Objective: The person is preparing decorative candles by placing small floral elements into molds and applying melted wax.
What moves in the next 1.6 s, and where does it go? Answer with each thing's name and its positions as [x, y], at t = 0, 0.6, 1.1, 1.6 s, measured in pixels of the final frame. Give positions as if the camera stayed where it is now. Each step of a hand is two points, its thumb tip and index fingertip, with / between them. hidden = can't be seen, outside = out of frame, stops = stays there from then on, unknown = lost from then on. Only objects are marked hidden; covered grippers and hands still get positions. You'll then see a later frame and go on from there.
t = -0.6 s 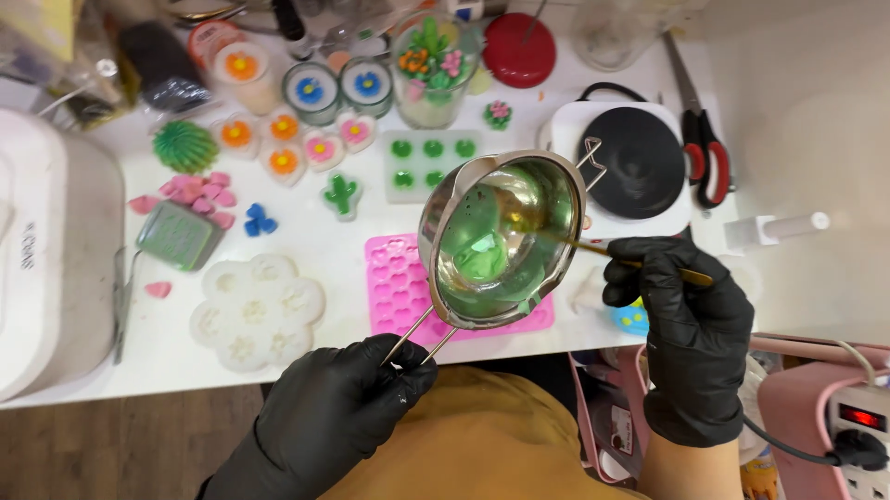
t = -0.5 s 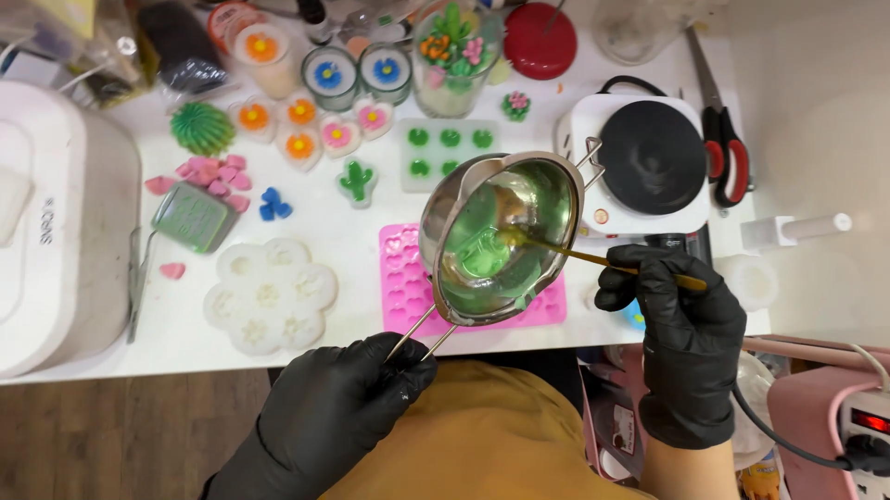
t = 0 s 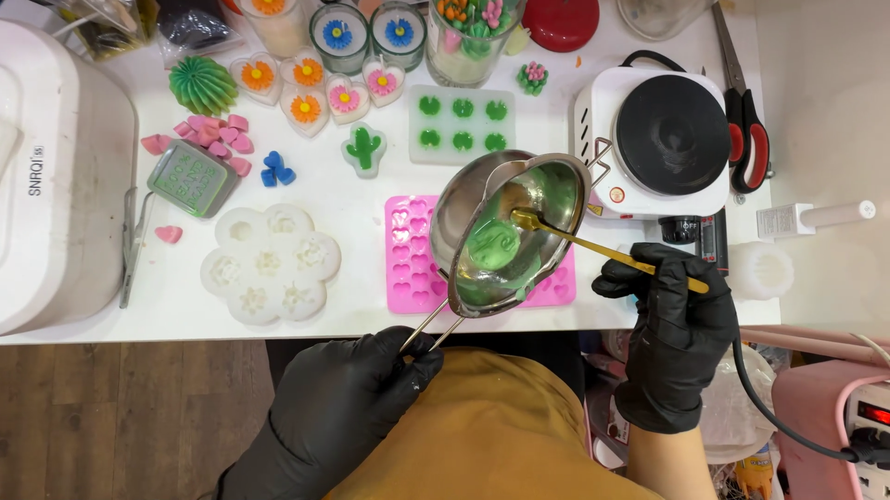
stainless steel melting pot: [509, 233] [517, 240] [481, 211] [488, 200]
long gold spoon: [608, 253] [590, 260] [631, 282] [634, 309]
left hand: [428, 370]/[423, 341] [438, 369]/[423, 347] [403, 362]/[425, 332] [419, 352]/[420, 320]
right hand: [672, 272]/[656, 257] [658, 271]/[643, 256] [706, 301]/[683, 283] [698, 328]/[680, 311]

